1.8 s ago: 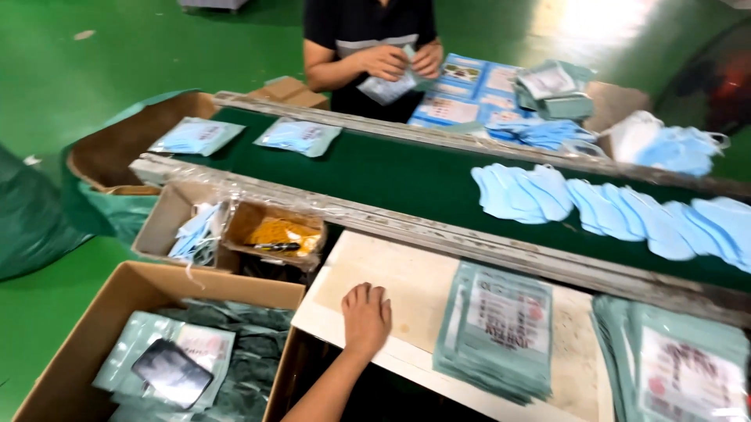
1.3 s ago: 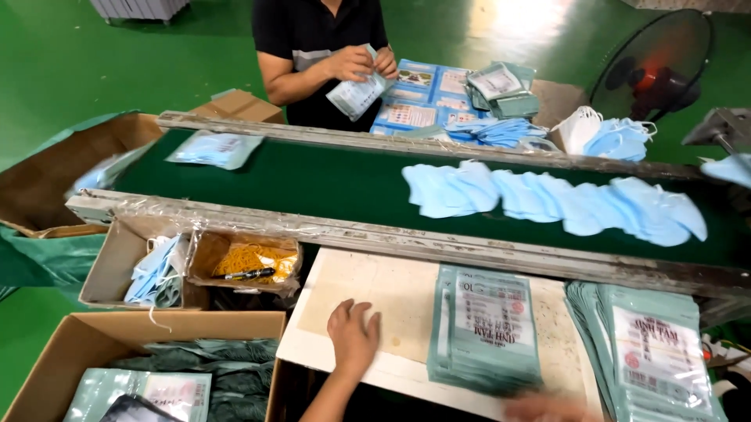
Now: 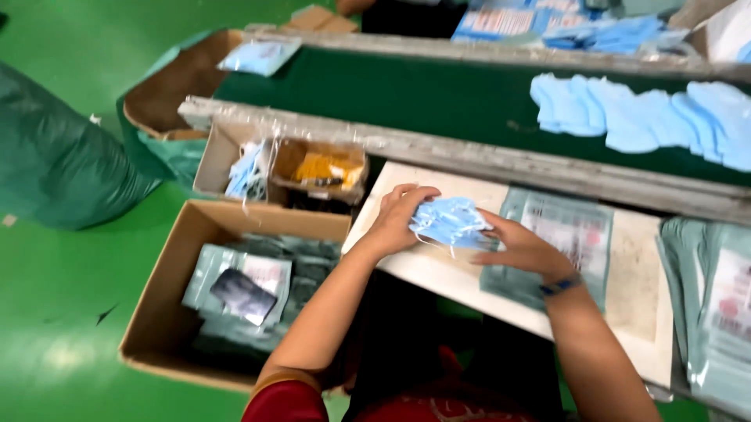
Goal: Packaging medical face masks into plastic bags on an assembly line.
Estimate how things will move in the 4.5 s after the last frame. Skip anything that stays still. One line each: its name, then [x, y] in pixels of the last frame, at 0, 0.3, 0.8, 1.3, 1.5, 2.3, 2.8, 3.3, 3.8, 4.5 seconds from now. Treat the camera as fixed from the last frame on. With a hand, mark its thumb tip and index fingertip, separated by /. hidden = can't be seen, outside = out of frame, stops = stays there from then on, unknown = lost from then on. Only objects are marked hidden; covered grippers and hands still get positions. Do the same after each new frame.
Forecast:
stack of blue face masks: [451, 223] [436, 234] [435, 267] [458, 265] [461, 326] [516, 355] [532, 335] [512, 247] [525, 236] [526, 256]
printed green plastic bag: [561, 244] [561, 244] [561, 244] [561, 244] [561, 244] [561, 243] [574, 250] [579, 254] [578, 227] [512, 263]
left hand: [438, 239]/[438, 198] [428, 264]/[421, 217] [417, 278]/[422, 236] [445, 298]/[447, 257] [449, 299]/[456, 272] [508, 355]/[508, 335] [512, 329]/[523, 309] [507, 247]/[503, 240] [505, 254]/[516, 245] [503, 280]/[520, 276]
right hand: [474, 258]/[467, 211] [450, 262]/[454, 241] [440, 270]/[439, 247] [455, 296]/[452, 271] [540, 300]/[532, 277] [560, 296]/[563, 289] [550, 260]/[541, 254] [512, 265]/[517, 238] [520, 276]/[529, 260] [502, 320]/[514, 253]

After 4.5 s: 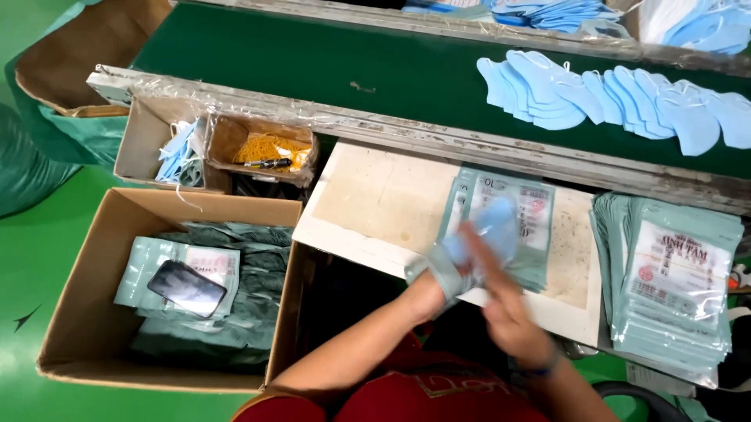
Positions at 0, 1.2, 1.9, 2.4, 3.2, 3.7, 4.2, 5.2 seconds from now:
stack of blue face masks: [483, 237] [502, 309] [303, 42] stops
printed green plastic bag: [472, 246] [503, 306] [308, 44] stops
stack of blue face masks: [534, 89] [534, 89] [532, 81] [534, 73] [392, 212] [394, 241] [396, 243] [404, 262]
left hand: [461, 261]/[478, 255] [494, 283]/[486, 274] [435, 129]/[413, 100] [532, 84]/[498, 71] [392, 246]/[380, 198] [381, 256]/[386, 218] [390, 265]/[391, 219] [398, 267]/[404, 237]
right hand: [466, 309]/[475, 238] [522, 281]/[519, 273] [521, 112]/[555, 101] [518, 110]/[529, 104] [402, 246]/[404, 212] [405, 253]/[410, 225] [406, 268]/[406, 226] [528, 260]/[522, 244]

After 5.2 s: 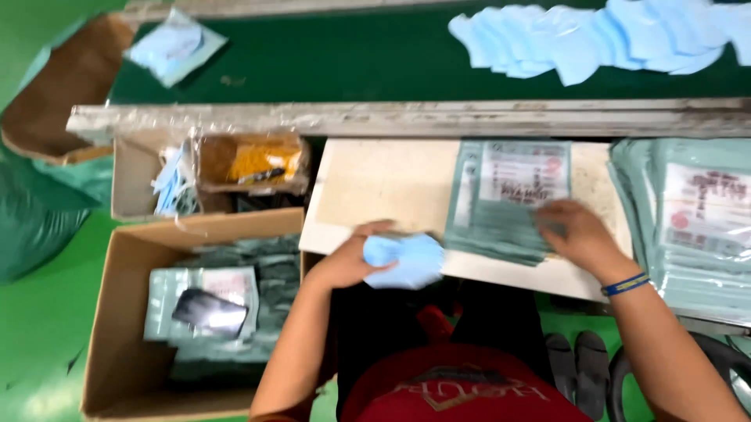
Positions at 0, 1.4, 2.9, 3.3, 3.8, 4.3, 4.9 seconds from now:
stack of blue face masks: [402, 260] [478, 226] [490, 316] [439, 225] [129, 41] stops
printed green plastic bag: [520, 193] [535, 216] [490, 309] [442, 218] [135, 39] stops
stack of blue face masks: hidden [645, 41] [645, 41] [645, 41] [645, 41] [495, 61] [484, 73]
left hand: [400, 264]/[402, 231] [466, 235]/[469, 217] [479, 293]/[472, 285] [379, 212]/[383, 200] [394, 212]/[382, 191] [417, 148]/[395, 124] [472, 92]/[450, 54]
right hand: [536, 232]/[528, 217] [524, 209]/[508, 200] [500, 288]/[505, 283] [552, 236]/[543, 225] [596, 104]/[621, 77] [499, 87]/[525, 79] [496, 85]/[503, 66]

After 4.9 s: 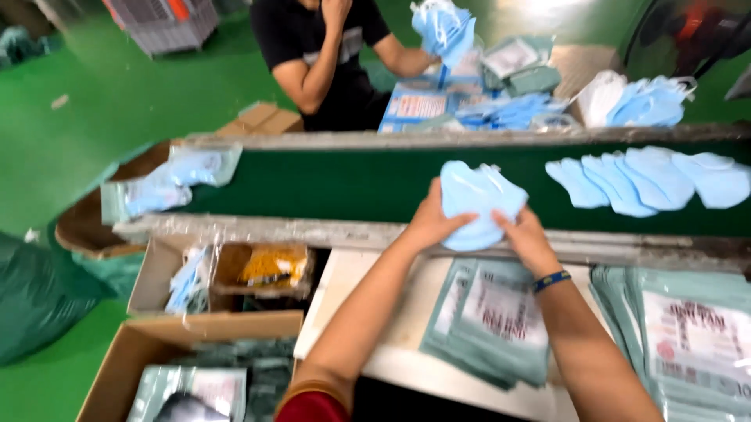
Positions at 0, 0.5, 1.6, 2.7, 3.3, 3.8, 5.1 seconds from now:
stack of blue face masks: [479, 205] [385, 315] [394, 322] [496, 417] [498, 399] [449, 341] outside
printed green plastic bag: [505, 316] [505, 316] [505, 316] [517, 302] [507, 314] [496, 318] outside
left hand: [467, 221]/[449, 189] [388, 347]/[368, 289] [386, 338]/[374, 303] [491, 408]/[506, 374] [475, 392]/[475, 371] [447, 337]/[453, 321] outside/[459, 411]
right hand: [489, 216]/[495, 201] [401, 347]/[407, 311] [415, 335]/[416, 305] [510, 352]/[518, 350] [515, 330]/[502, 326] [473, 332]/[474, 308] outside/[480, 407]

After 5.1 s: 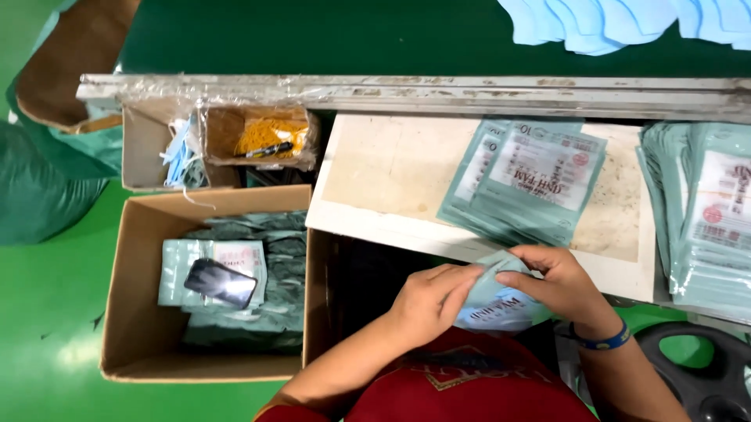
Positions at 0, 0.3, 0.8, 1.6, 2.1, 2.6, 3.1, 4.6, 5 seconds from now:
stack of blue face masks: [498, 302] [500, 285] [496, 296] [261, 7] stops
printed green plastic bag: [500, 295] [499, 282] [502, 292] [266, 6] stops
stack of blue face masks: [583, 23] [583, 23] [583, 23] outside [519, 15] [356, 212] [338, 211] [368, 221] [360, 221]
left hand: [469, 287]/[477, 270] [477, 285]/[479, 261] [475, 275]/[466, 271] [440, 48]/[409, 35] [511, 71]/[490, 26] [389, 215]/[376, 168] [395, 217]/[375, 172] [387, 207]/[382, 178] [383, 199]/[380, 180]
right hand: [502, 281]/[494, 266] [492, 271]/[484, 260] [515, 267]/[511, 261] [506, 45]/[530, 28] [551, 40]/[565, 12] [409, 206]/[404, 171] [400, 208]/[404, 176] [420, 202]/[402, 175] [405, 213]/[402, 184]

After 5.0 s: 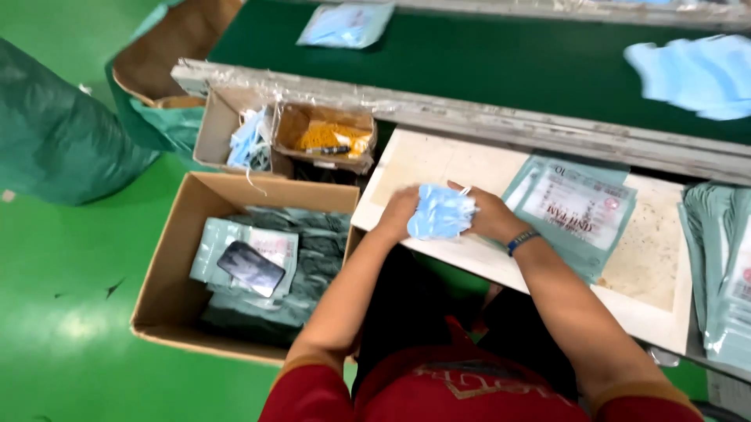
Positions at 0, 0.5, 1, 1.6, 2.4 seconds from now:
stack of blue face masks: [441, 212] [481, 228] [535, 307] [541, 298] [536, 215]
printed green plastic bag: [570, 213] [570, 213] [578, 214] [589, 219] [585, 221]
left hand: [434, 214]/[435, 196] [464, 248]/[461, 222] [522, 299]/[539, 276] [528, 289]/[544, 264] [524, 226]/[527, 219]
right hand: [452, 230]/[453, 204] [473, 275]/[473, 248] [562, 251]/[567, 249] [575, 221]/[566, 213] [531, 235]/[537, 202]

